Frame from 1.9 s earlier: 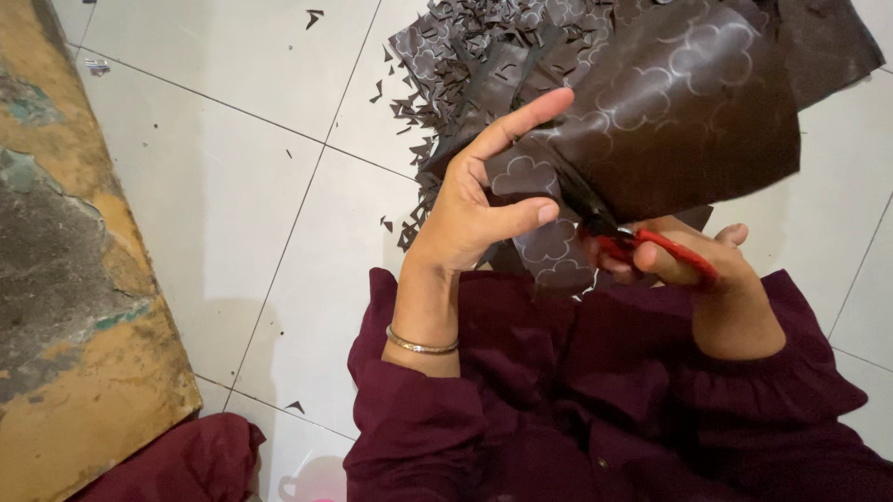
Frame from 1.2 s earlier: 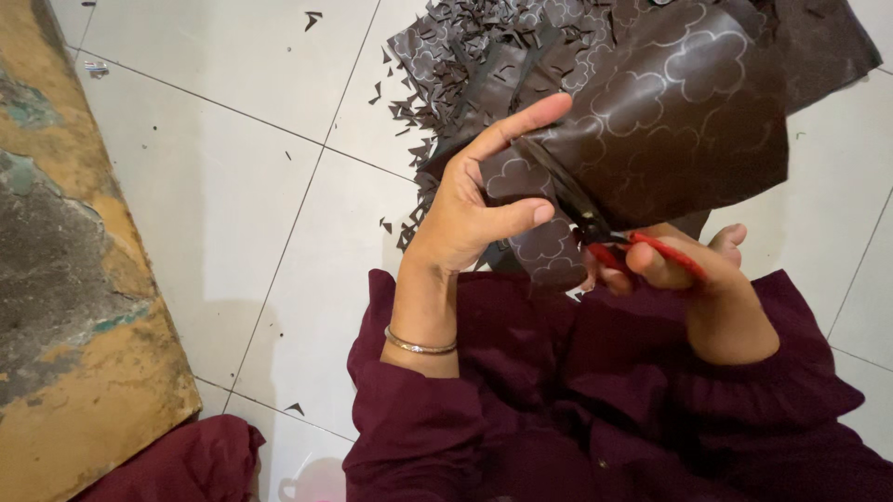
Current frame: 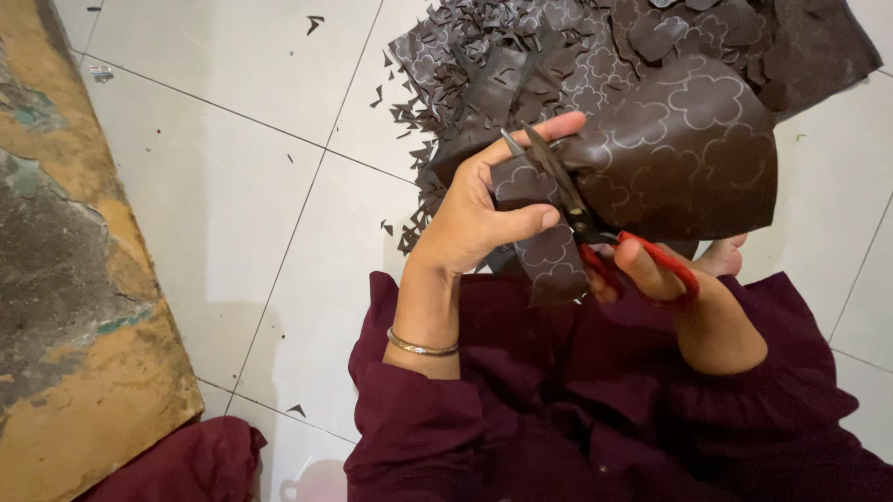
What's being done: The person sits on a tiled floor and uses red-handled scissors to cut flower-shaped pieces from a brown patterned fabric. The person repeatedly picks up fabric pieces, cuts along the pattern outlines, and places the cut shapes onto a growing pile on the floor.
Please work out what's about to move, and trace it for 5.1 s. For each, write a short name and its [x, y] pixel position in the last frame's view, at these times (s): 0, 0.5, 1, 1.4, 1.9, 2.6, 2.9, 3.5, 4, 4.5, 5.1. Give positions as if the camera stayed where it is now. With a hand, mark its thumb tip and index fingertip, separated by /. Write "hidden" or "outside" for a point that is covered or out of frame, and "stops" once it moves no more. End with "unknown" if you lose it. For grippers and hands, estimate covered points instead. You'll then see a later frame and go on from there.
red-handled scissors: [586, 226] [586, 223] [588, 219] [583, 213] [641, 149] [693, 133] [733, 125] [718, 129] [649, 140] [697, 126] [614, 150]
large brown patterned fabric sheet: [670, 151] [659, 140] [659, 152] [654, 142] [423, 70] stops
brown patterned fabric strip: hidden hidden hidden hidden [545, 153] [578, 146] [600, 160] [588, 168] [519, 102] [577, 148] [507, 94]
left hand: [557, 221]/[572, 140] [553, 211]/[563, 122] [555, 220]/[570, 119] [560, 213]/[556, 99] [506, 132]/[502, 98] [518, 143]/[507, 123] [541, 183]/[551, 146] [575, 205]/[578, 193] [528, 144]/[534, 128] [541, 154]/[545, 149] [484, 125]/[471, 89]
right hand: [636, 232]/[580, 254] [681, 236]/[580, 270] [665, 251]/[588, 252] [726, 242]/[589, 251] [611, 177]/[610, 198] [644, 157]/[638, 173] [673, 143]/[659, 155] [649, 153]/[646, 163] [604, 172]/[598, 169] [637, 155]/[645, 152] [599, 177]/[581, 185]

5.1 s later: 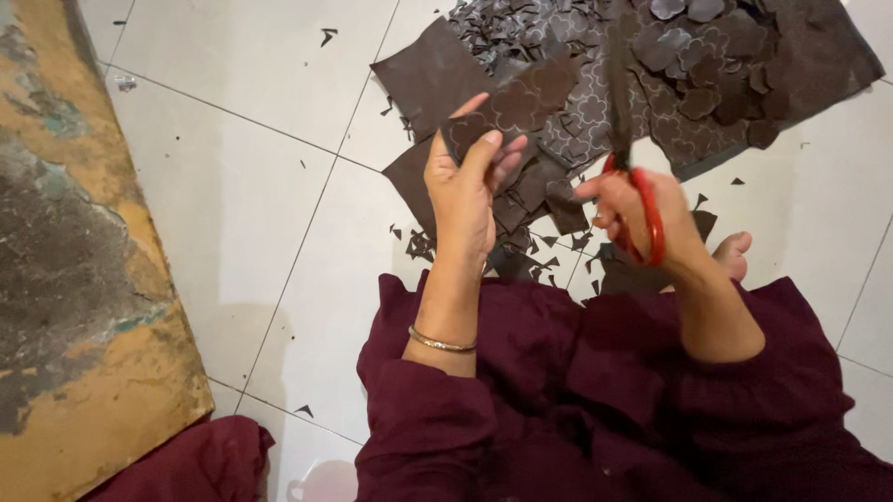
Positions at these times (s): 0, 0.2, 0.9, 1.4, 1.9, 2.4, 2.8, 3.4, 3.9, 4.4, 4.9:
red-handled scissors: [619, 156] [576, 184] [569, 203] [572, 197] [575, 197] stops
brown patterned fabric strip: [516, 102] [490, 94] [557, 105] [580, 100] [574, 96] [570, 94] hidden hidden hidden hidden hidden
small brown fabric flower piece: hidden hidden hidden hidden hidden hidden [511, 137] [500, 135] [526, 137] stops
left hand: [494, 132]/[481, 97] [468, 132]/[458, 92] [533, 145]/[513, 106] [541, 148]/[524, 108] [539, 147]/[521, 106] [537, 147]/[519, 107] [530, 145]/[518, 108] [518, 145]/[513, 108] [539, 151]/[526, 110] [547, 154]/[529, 112] [546, 153]/[528, 110]
right hand: [605, 182]/[587, 190] [571, 218]/[556, 210] [576, 231]/[540, 226] [592, 228]/[548, 231] [596, 225]/[562, 236] [596, 220]/[573, 243] [597, 212]/[583, 247] [604, 207]/[581, 241] [587, 227]/[552, 211] [592, 227]/[550, 220] [605, 222]/[559, 235]

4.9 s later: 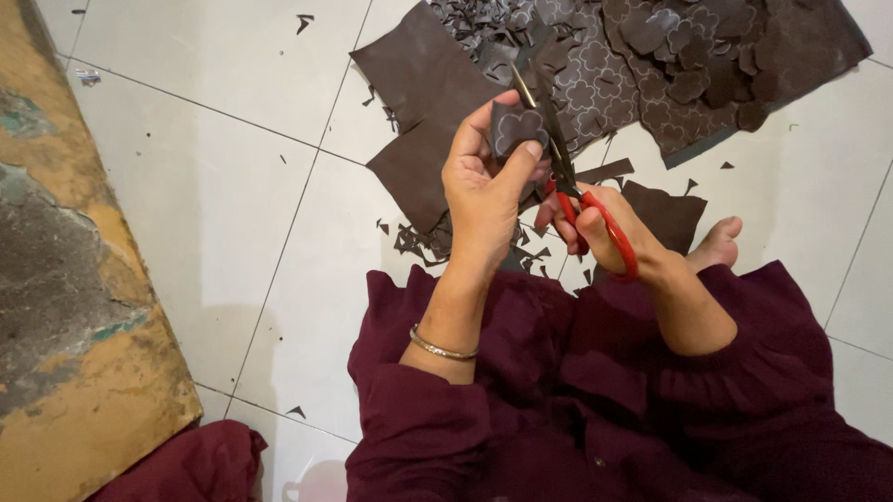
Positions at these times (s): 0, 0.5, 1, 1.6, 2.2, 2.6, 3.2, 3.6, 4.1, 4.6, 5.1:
left hand: [533, 142]/[513, 97] [525, 142]/[510, 96] [522, 144]/[498, 86] [524, 136]/[501, 97] [524, 133]/[503, 102] [525, 133]/[505, 103] [534, 140]/[516, 105] [528, 139]/[511, 104] [522, 137]/[514, 125] stops
right hand: [595, 213]/[548, 226] [591, 206]/[563, 230] [586, 217]/[544, 209] [585, 219]/[535, 216] [587, 218]/[533, 224] [590, 218]/[537, 234] [597, 219]/[541, 231] [602, 216]/[556, 235] [582, 214]/[551, 198] [587, 225]/[551, 214] [581, 212]/[587, 232]

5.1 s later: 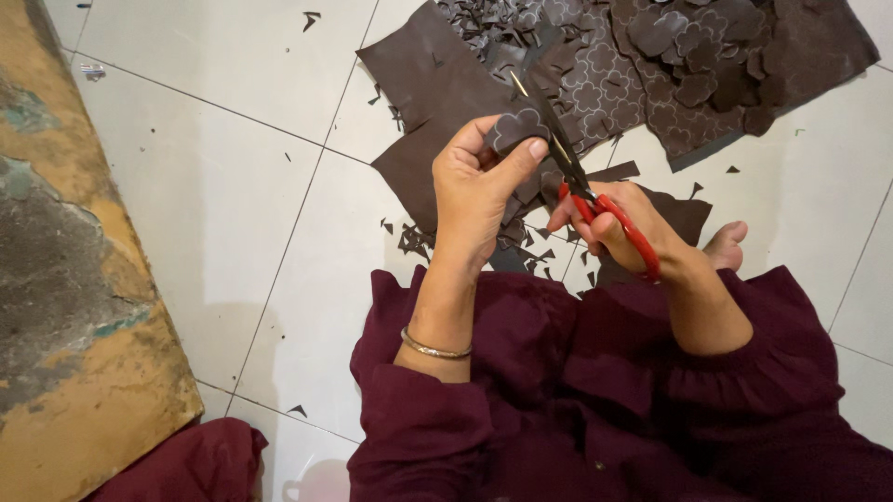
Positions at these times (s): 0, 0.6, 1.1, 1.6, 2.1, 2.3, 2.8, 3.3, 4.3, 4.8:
red-handled scissors: [576, 181] [585, 166] [576, 173] [580, 175] [589, 180] [593, 181] [576, 182] [589, 171] [576, 176] [593, 155]
left hand: [537, 144]/[526, 124] [526, 135]/[519, 127] [538, 143]/[535, 141] [535, 142]/[533, 139] [528, 139]/[528, 135] [526, 138]/[525, 134] [523, 133]/[521, 131] [529, 141]/[525, 139] [536, 142]/[536, 142] [522, 140]/[528, 141]
right hand: [589, 215]/[593, 235] [602, 212]/[558, 203] [601, 226]/[548, 208] [612, 217]/[564, 220] [601, 216]/[581, 231] [619, 217]/[583, 232] [599, 207]/[571, 235] [599, 221]/[563, 204] [603, 215]/[583, 231] [596, 182]/[571, 204]

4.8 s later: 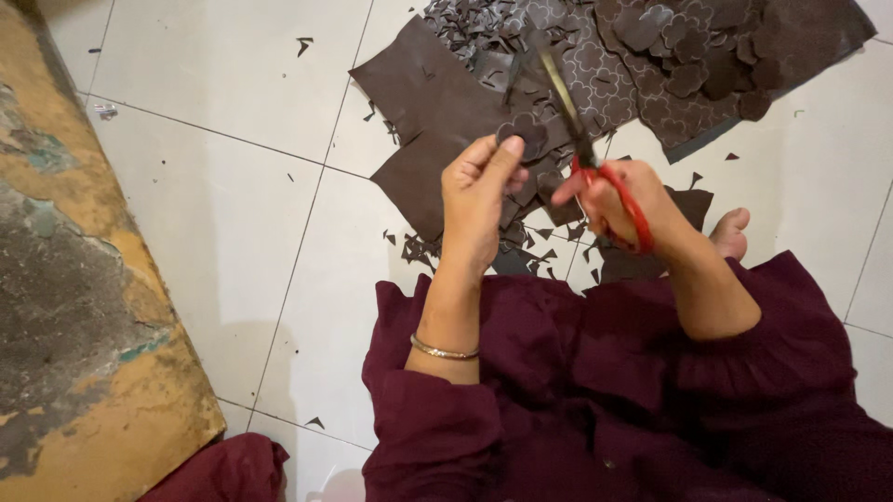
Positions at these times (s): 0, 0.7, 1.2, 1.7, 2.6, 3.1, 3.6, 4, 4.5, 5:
red-handled scissors: [585, 153] [872, 148] [852, 147] [812, 87] [603, 145] [672, 118] [623, 143] [550, 192] [547, 197] [552, 203]
brown patterned fabric strip: hidden hidden [544, 141] [591, 169] [542, 167] [560, 176] [526, 148] [496, 124] [505, 137] [500, 144]
small brown fabric flower piece: [520, 135] [583, 124] hidden hidden hidden hidden hidden hidden hidden hidden
left hand: [513, 144]/[520, 144] [585, 125]/[574, 108] [564, 190]/[573, 151] [589, 177]/[581, 164] [547, 179]/[531, 161] [557, 187]/[548, 180] [519, 164]/[513, 157] [487, 152]/[481, 147] [505, 158]/[500, 159] [509, 159]/[505, 157]
right hand: [588, 180]/[568, 202] outside [882, 95]/[885, 112] [805, 72]/[747, 111] [570, 184]/[582, 176] [613, 150]/[612, 153] [588, 164]/[592, 170] [552, 226]/[532, 213] [553, 238]/[532, 230] [583, 237]/[549, 242]

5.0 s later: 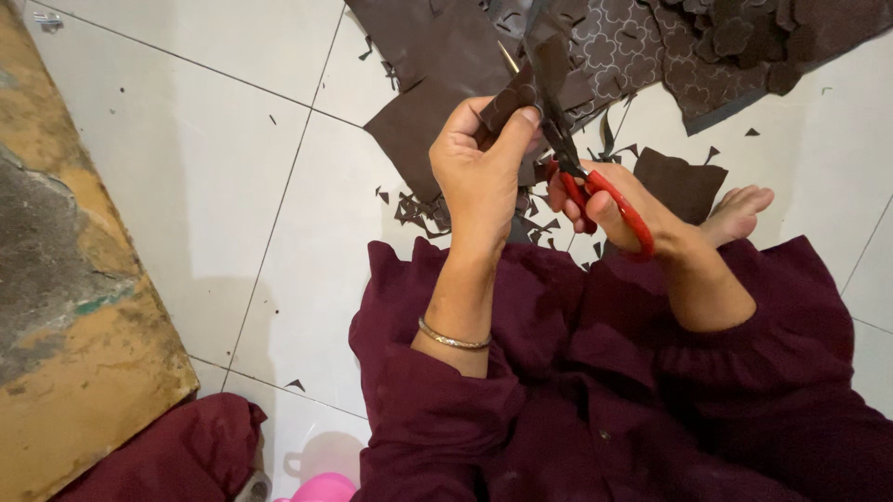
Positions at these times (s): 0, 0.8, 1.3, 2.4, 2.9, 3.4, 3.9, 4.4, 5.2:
red-handled scissors: [569, 162] [579, 165] [582, 165] [597, 153] [602, 159] [597, 160] [580, 154] [658, 101] [572, 154]
brown patterned fabric strip: [519, 89] [524, 102] [517, 103] [543, 114] [539, 113] [530, 114] [515, 110] [588, 145] [514, 85]
left hand: [528, 108]/[523, 105] [538, 112]/[532, 107] [535, 111]/[531, 104] [552, 118]/[557, 128] [550, 120]/[549, 130] [544, 118]/[541, 136] [535, 108]/[535, 115] [582, 154]/[582, 121] [525, 102]/[500, 82]
right hand: [604, 200]/[558, 206] [624, 204]/[580, 214] [618, 200]/[595, 217] [640, 215]/[571, 188] [656, 205]/[589, 207] [655, 208]/[593, 214] [626, 193]/[585, 210] [607, 141]/[603, 135] [571, 201]/[549, 174]

